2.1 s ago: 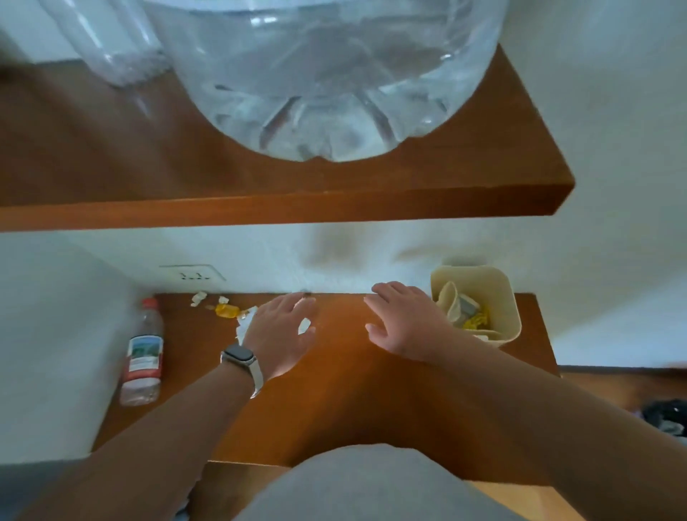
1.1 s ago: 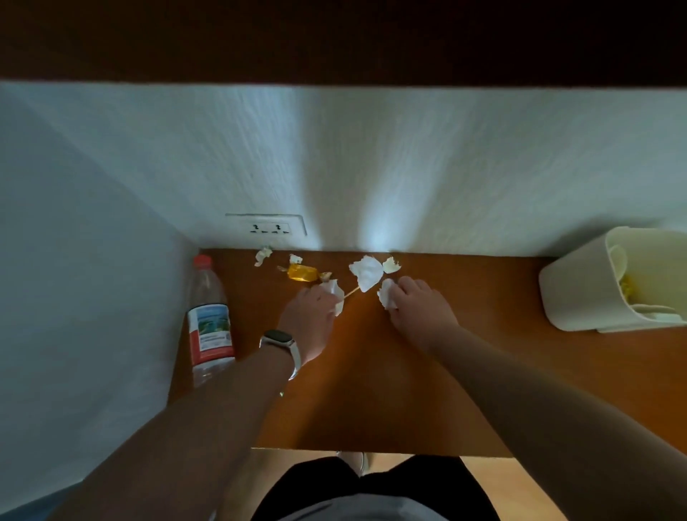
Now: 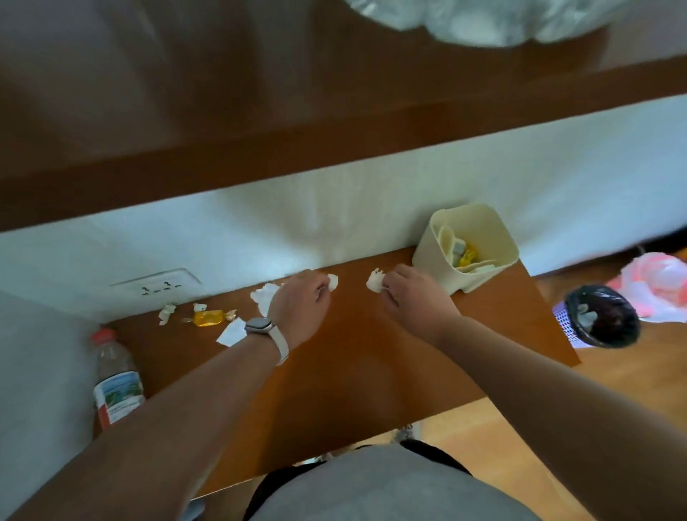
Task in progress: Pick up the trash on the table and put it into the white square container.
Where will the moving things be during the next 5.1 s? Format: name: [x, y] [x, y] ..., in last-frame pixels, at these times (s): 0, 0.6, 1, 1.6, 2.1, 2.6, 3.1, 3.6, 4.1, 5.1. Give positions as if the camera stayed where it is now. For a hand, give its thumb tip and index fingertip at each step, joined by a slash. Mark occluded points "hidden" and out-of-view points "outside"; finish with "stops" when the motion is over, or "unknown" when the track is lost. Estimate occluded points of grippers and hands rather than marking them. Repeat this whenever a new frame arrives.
crumpled white tissue: [376, 280] [492, 239] [479, 238] hidden hidden hidden hidden hidden hidden hidden
crumpled white tissue: [332, 283] [486, 229] hidden hidden hidden hidden hidden hidden hidden hidden
white paper piece: [232, 333] [232, 333] [232, 333] [232, 333] [232, 333] [239, 328] [237, 345] [247, 332] [344, 255] [443, 231]
large crumpled white tissue: [264, 297] [264, 297] [264, 297] [264, 297] [264, 297] [266, 297] [266, 303] [279, 298] [390, 243] hidden
left hand: [325, 284]/[330, 288] [476, 229]/[475, 235] [482, 215]/[477, 217] [367, 273]/[354, 247] [237, 351]/[232, 326] [239, 334]/[232, 315] [223, 341]/[228, 338] [232, 334]/[239, 335] [329, 255]/[334, 260] [454, 228]/[448, 218]
right hand: [384, 288]/[387, 291] [515, 246]/[514, 248] [509, 236]/[505, 231] [410, 261]/[399, 238] [316, 314]/[309, 293] [273, 303]/[269, 286] [267, 304]/[264, 296] [282, 301]/[277, 297] [400, 248]/[397, 247] [494, 224]/[489, 222]

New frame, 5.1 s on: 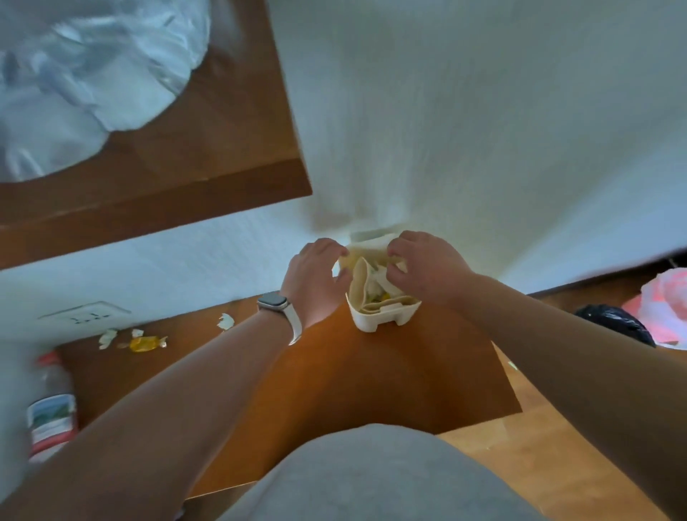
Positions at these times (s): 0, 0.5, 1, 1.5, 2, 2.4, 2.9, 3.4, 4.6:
small paper wad: [225, 321] [225, 321] [225, 321] [226, 319] [250, 316] [274, 313] hidden hidden hidden
wooden skewer: [169, 365] [169, 365] [169, 365] [194, 360] [203, 364] [230, 322] [326, 278] [354, 274] [348, 281]
left hand: [345, 266]/[345, 254] [212, 332]/[207, 308] [164, 386]/[160, 361] [170, 380]/[166, 371] [166, 387]/[173, 385] [201, 342]/[199, 350] [300, 290]/[302, 293] [331, 278]/[321, 281] [304, 296]/[299, 273]
right hand: [389, 262]/[391, 257] [268, 292]/[266, 277] [212, 339]/[208, 322] [216, 342]/[208, 324] [248, 347]/[240, 346] [265, 323]/[262, 310] [387, 285]/[383, 272] [414, 281]/[402, 265] [356, 289]/[358, 284]

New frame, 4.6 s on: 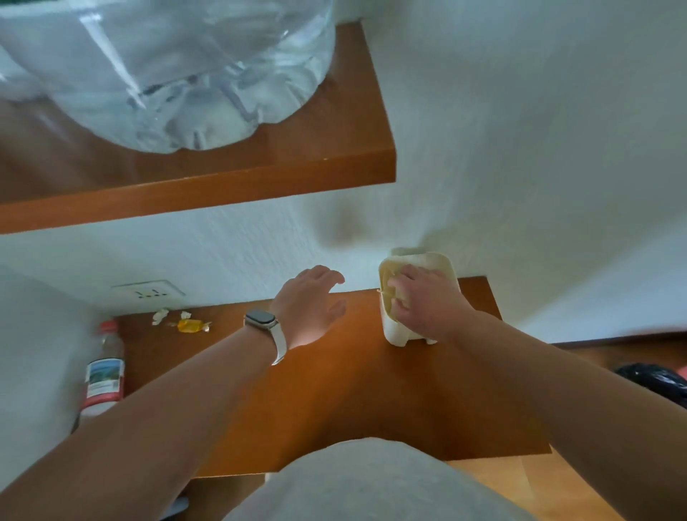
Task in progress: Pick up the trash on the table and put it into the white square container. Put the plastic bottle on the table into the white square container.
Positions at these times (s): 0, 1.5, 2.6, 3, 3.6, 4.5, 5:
yellow candy wrapper: [190, 325] [189, 332] [307, 299] [420, 283] hidden hidden hidden
twisted white paper scrap: [160, 316] hidden [255, 292] [377, 276] hidden hidden hidden
left hand: [346, 297]/[343, 276] [154, 329]/[163, 317] [247, 290]/[257, 284] [377, 272]/[386, 266] [367, 286]/[370, 274] [115, 381]/[100, 358] [110, 383]/[83, 372]
right hand: [394, 298]/[396, 295] [173, 339]/[174, 325] [285, 307]/[287, 295] [411, 294]/[416, 283] [416, 291]/[420, 288] [190, 339]/[189, 319] [162, 336]/[157, 318]

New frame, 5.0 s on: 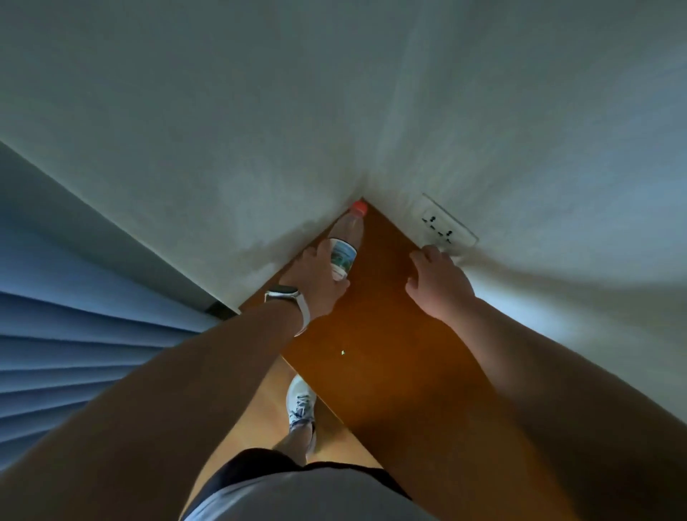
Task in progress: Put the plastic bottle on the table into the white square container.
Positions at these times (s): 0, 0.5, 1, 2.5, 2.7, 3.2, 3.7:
tiny white paper scrap: [439, 282] [460, 308] [486, 340] outside outside outside outside
red-capped plastic bottle: [342, 251] [339, 278] [433, 305] outside outside outside outside
left hand: [348, 279]/[332, 242] [340, 305]/[332, 273] [426, 351]/[433, 302] outside outside outside outside
right hand: [410, 276]/[413, 249] [413, 287]/[408, 279] [478, 336]/[481, 340] outside outside outside outside

